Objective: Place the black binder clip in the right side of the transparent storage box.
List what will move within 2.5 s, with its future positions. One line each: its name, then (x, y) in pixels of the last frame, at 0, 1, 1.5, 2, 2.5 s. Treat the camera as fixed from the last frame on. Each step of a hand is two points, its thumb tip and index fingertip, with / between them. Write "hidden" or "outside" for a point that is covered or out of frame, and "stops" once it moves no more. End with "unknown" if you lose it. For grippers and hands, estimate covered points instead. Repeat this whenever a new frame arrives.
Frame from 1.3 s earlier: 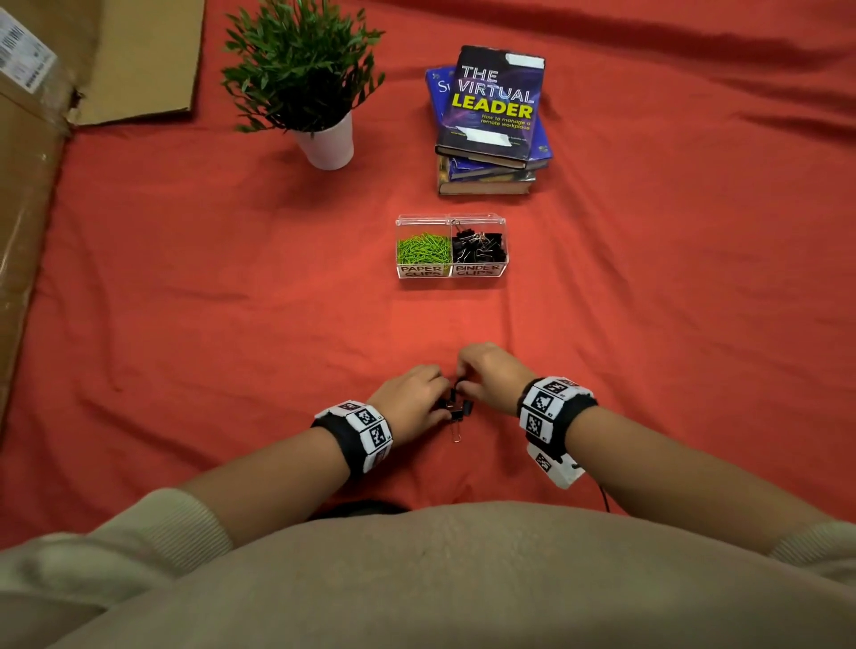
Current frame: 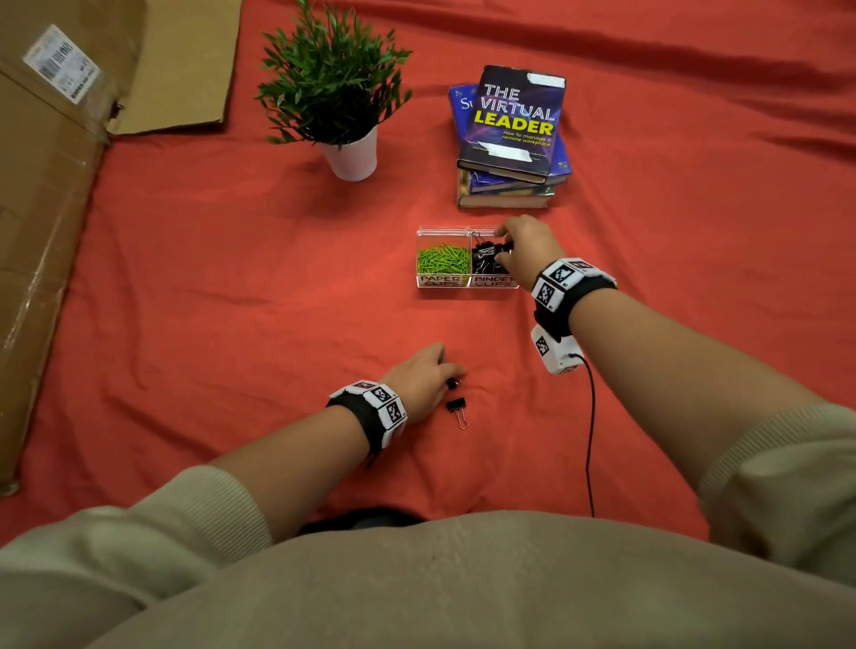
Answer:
black binder clip: (452, 383) (441, 378) (471, 282) hidden hidden
black binder clip: (456, 405) (498, 376) (504, 370) (549, 212) hidden
left hand: (446, 386)/(459, 369) (436, 382)/(442, 371) (479, 289)/(482, 284) (486, 258)/(490, 247) (438, 307)/(443, 301)
right hand: (503, 258)/(501, 239) (496, 388)/(494, 378) (494, 390)/(488, 379) (533, 245)/(530, 236) (536, 217)/(529, 211)

